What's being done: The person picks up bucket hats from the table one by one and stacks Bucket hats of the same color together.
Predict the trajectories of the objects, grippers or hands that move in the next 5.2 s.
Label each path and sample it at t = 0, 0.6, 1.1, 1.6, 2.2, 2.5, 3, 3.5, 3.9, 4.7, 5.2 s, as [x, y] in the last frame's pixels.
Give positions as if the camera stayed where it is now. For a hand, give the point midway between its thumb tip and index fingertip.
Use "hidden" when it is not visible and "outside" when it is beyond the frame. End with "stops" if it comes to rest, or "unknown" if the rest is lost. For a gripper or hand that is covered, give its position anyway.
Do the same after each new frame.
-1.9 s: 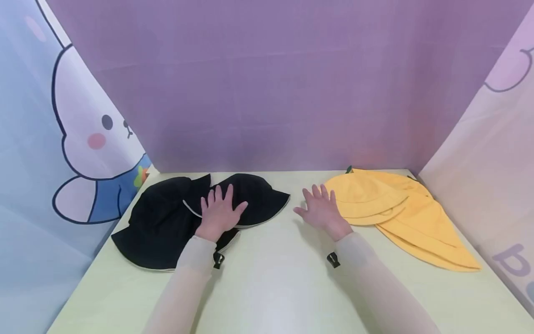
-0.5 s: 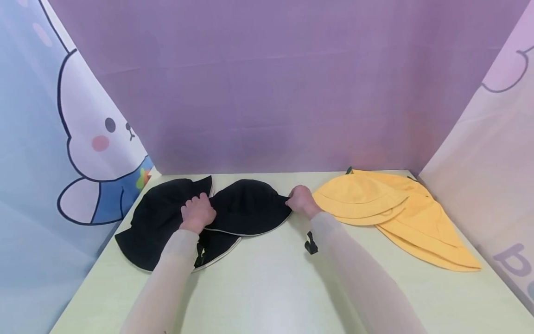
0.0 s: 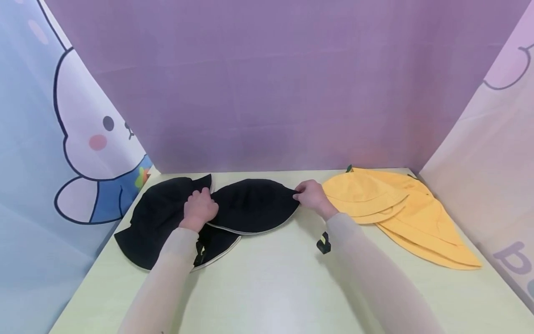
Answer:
black bucket hat: [254, 205] [274, 203] [288, 214] [297, 233] [297, 240] [294, 240] [294, 240] [293, 240] [293, 240] [299, 239] [307, 240]
black bucket hat with cream lining: [162, 243] [162, 243] [162, 243] [162, 243] [162, 243] [162, 243] [162, 243] [180, 232] [178, 232] [214, 230] [228, 232]
left hand: [207, 198] [225, 196] [239, 208] [251, 230] [251, 242] [252, 243] [239, 238] [229, 237] [226, 231] [263, 222] [283, 238]
right hand: [293, 195] [319, 195] [335, 206] [347, 230] [346, 243] [329, 246] [329, 247] [330, 244] stops

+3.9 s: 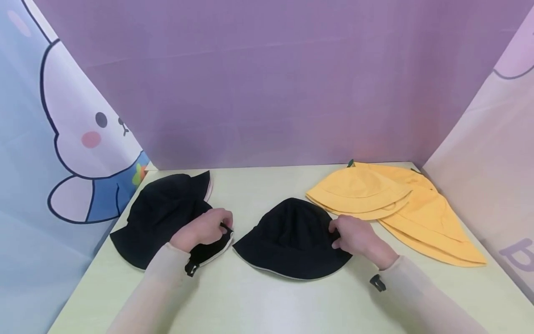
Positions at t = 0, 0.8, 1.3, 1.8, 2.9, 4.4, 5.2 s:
black bucket hat: [293, 239] [299, 239] [307, 239] [302, 245] [302, 245] [302, 245] hidden
black bucket hat with cream lining: [170, 237] [209, 232] [226, 232] [228, 232] [230, 237] [294, 234] [293, 238]
left hand: [224, 229] [262, 221] [282, 236] [249, 231] [176, 236] [236, 232] [239, 244]
right hand: [331, 241] [331, 241] [332, 241] [317, 233] [275, 234] [348, 233] [345, 240]

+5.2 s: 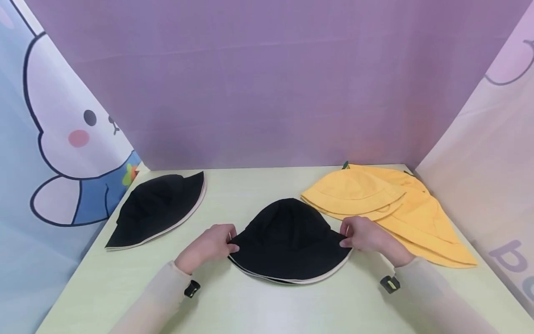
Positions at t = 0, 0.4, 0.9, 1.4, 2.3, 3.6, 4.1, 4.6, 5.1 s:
black bucket hat with cream lining: [289, 240] [281, 239] [281, 238] [279, 237] [280, 235] [281, 234] [280, 234] [271, 237] [271, 237]
black bucket hat with pink lining: [158, 207] [158, 207] [158, 207] [158, 207] [156, 205] [186, 208] [188, 208] [190, 212] [190, 213]
left hand: [234, 246] [225, 247] [225, 248] [223, 208] [199, 194] [211, 227] [208, 234] [182, 217] [138, 215]
right hand: [341, 242] [331, 236] [332, 237] [331, 236] [330, 236] [332, 236] [335, 234] [299, 215] [256, 202]

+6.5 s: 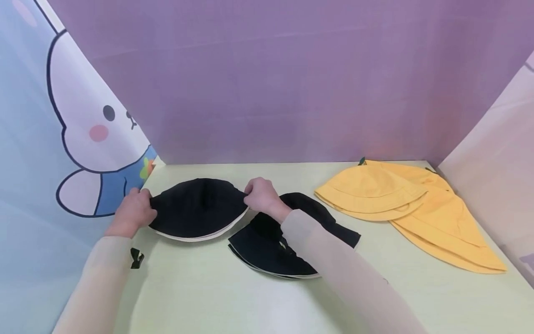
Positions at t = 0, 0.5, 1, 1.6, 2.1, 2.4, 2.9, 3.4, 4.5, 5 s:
black bucket hat with pink lining: [199, 209] [213, 205] [245, 204] [278, 210] [295, 225] [296, 231] [295, 232] [294, 231] [279, 225] [251, 210]
left hand: [147, 206] [159, 201] [189, 199] [220, 206] [235, 220] [241, 229] [240, 235] [246, 231] [258, 242] [232, 226]
right hand: [244, 196] [262, 195] [300, 199] [341, 204] [360, 218] [358, 226] [351, 232] [339, 231] [303, 239] [273, 227]

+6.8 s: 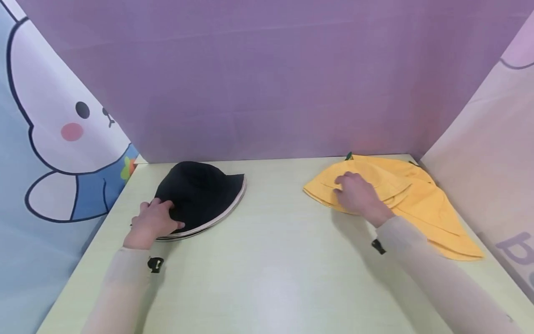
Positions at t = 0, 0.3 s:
right hand: [334, 187] [375, 182]

